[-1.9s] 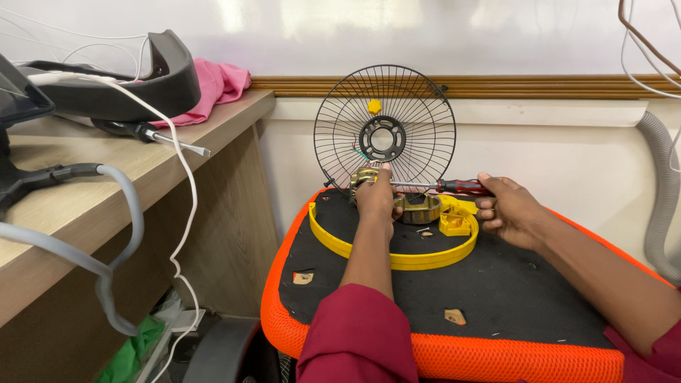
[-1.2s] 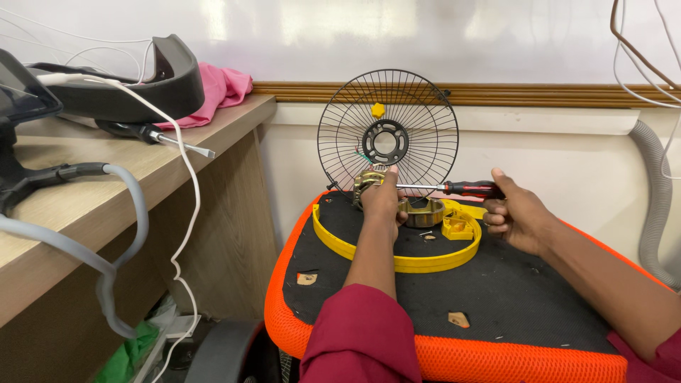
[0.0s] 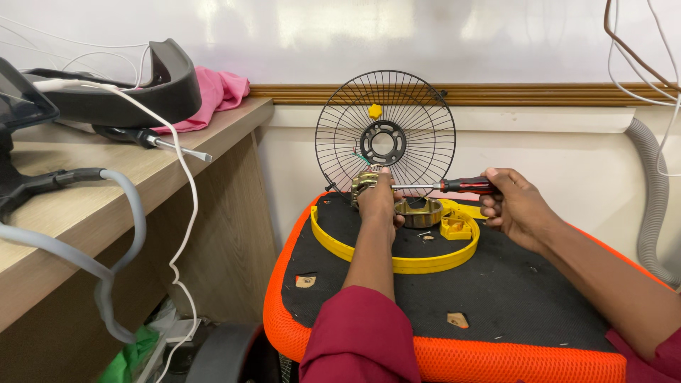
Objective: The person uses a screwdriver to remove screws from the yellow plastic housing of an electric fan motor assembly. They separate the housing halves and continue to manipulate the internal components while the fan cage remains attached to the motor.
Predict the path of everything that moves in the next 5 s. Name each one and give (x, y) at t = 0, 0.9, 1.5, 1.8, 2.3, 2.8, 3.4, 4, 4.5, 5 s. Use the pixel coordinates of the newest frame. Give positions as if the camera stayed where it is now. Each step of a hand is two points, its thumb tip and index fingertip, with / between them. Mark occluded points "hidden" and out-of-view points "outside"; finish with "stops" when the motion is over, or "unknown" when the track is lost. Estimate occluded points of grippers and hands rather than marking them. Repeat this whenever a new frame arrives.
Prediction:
right hand: (489, 169)/(481, 178) (493, 174)/(491, 189) (491, 176)/(488, 180) (491, 177)/(485, 190) (489, 179)/(484, 191) (490, 176)/(484, 180) (487, 177)/(482, 186) (486, 170)/(475, 189) (486, 172)/(480, 194) (488, 175)/(480, 187)

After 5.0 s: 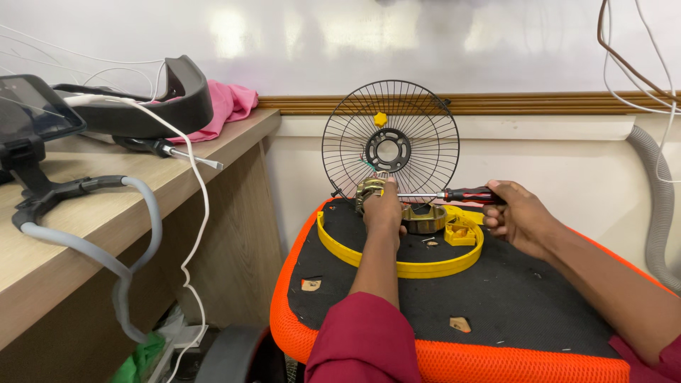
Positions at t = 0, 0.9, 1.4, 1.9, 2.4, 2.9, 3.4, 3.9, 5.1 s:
red and black screwdriver: (452, 195) (473, 202) (486, 198) (500, 194) (473, 202) (470, 199) (465, 200) (474, 199) (463, 197)
left hand: (392, 179)/(397, 200) (499, 69)/(511, 55) (530, 35)/(537, 31) (523, 27)/(530, 23) (404, 214)/(399, 204) (404, 221)/(401, 209) (400, 229)/(393, 213) (409, 228)/(397, 217) (406, 181)/(409, 191)
right hand: (493, 181)/(485, 192) (509, 181)/(503, 189) (511, 179)/(504, 185) (509, 183)/(503, 190) (514, 182)/(514, 192) (510, 182)/(511, 194) (508, 186)/(501, 198) (517, 188)/(510, 199) (505, 187)/(499, 199)

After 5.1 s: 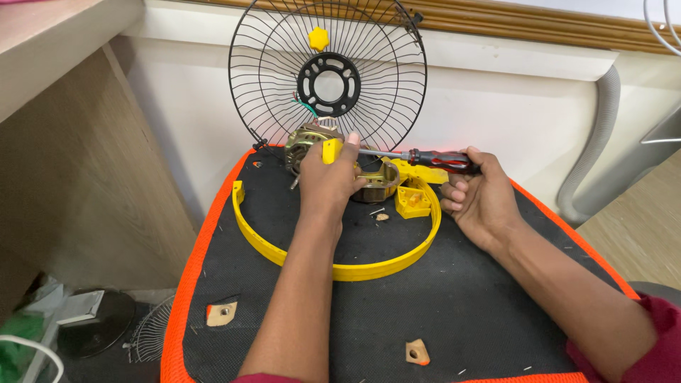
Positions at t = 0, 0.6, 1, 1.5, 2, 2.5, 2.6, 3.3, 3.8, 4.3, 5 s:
red and black screwdriver: (419, 157) (421, 148) (422, 138) (430, 135) (437, 141) (437, 136) (438, 141) (423, 148) (422, 151) (425, 155) (430, 154)
small yellow plastic housing: (332, 151) (324, 137) (339, 145) (326, 130) (330, 134) (328, 138) (337, 142) hidden hidden hidden (350, 140)
left hand: (349, 135)/(351, 146) (344, 124)/(325, 129) (311, 101)/(342, 129) (285, 99)/(326, 95) (290, 103)/(329, 97) (333, 108)/(344, 118) (343, 110)/(350, 122) (322, 126)/(333, 144) (322, 127)/(332, 144) (327, 124)/(335, 142) (366, 106)/(351, 122)
right hand: (473, 149)/(463, 164) (476, 133)/(457, 145) (478, 127)/(471, 133) (480, 142)/(483, 134) (481, 154)/(494, 136) (484, 141)/(493, 130) (494, 130)/(490, 138) (480, 143)/(473, 138) (482, 140)/(467, 146) (484, 138)/(467, 150) (477, 148)/(474, 164)

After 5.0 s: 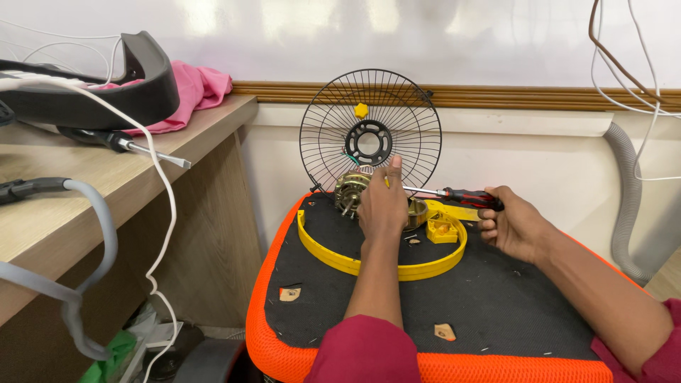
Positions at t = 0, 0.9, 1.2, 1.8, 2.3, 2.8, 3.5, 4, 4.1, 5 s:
left hand: (396, 158)/(388, 171) (391, 153)/(382, 177) (381, 157)/(386, 189) (411, 161)/(387, 165) (413, 161)/(400, 177) (367, 159)/(396, 191) (375, 166)/(392, 201) (375, 167)/(394, 205) (374, 166)/(395, 205) (384, 166)/(390, 189)
right hand: (488, 188)/(487, 200) (485, 184)/(481, 199) (487, 184)/(482, 196) (484, 191)/(478, 208) (491, 194)/(485, 203) (497, 176)/(491, 182) (487, 184)/(487, 185) (488, 181)/(485, 181) (490, 181)/(489, 179) (494, 177)/(496, 186)

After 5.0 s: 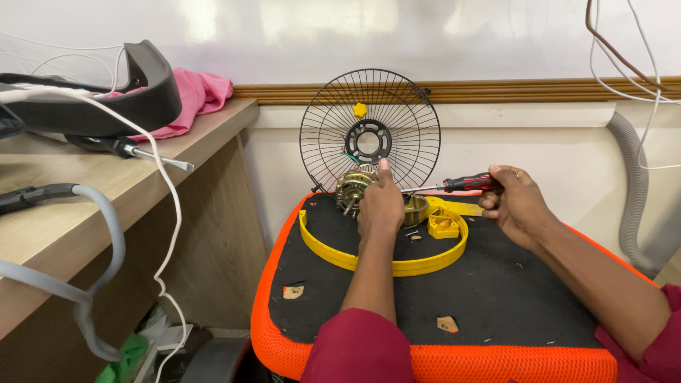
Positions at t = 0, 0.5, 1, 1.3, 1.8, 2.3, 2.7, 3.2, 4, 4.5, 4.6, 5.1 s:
red and black screwdriver: (451, 184) (447, 186) (449, 185) (449, 192) (444, 187) (439, 193) (437, 193) stops
left hand: (382, 161)/(389, 184) (374, 162)/(381, 187) (377, 162)/(384, 183) (379, 166)/(386, 187) (371, 164)/(380, 192) (368, 171)/(387, 211) (366, 169)/(384, 212) (360, 169)/(379, 211) stops
right hand: (492, 169)/(494, 178) (489, 173)/(488, 179) (491, 172)/(488, 173) (487, 178)/(486, 185) (486, 173)/(484, 173) (479, 179)/(478, 180) (475, 178)/(472, 184) (474, 187)/(471, 186) (471, 182)/(467, 192) (472, 182)/(465, 186) (473, 181)/(466, 186) (472, 180)/(462, 191)

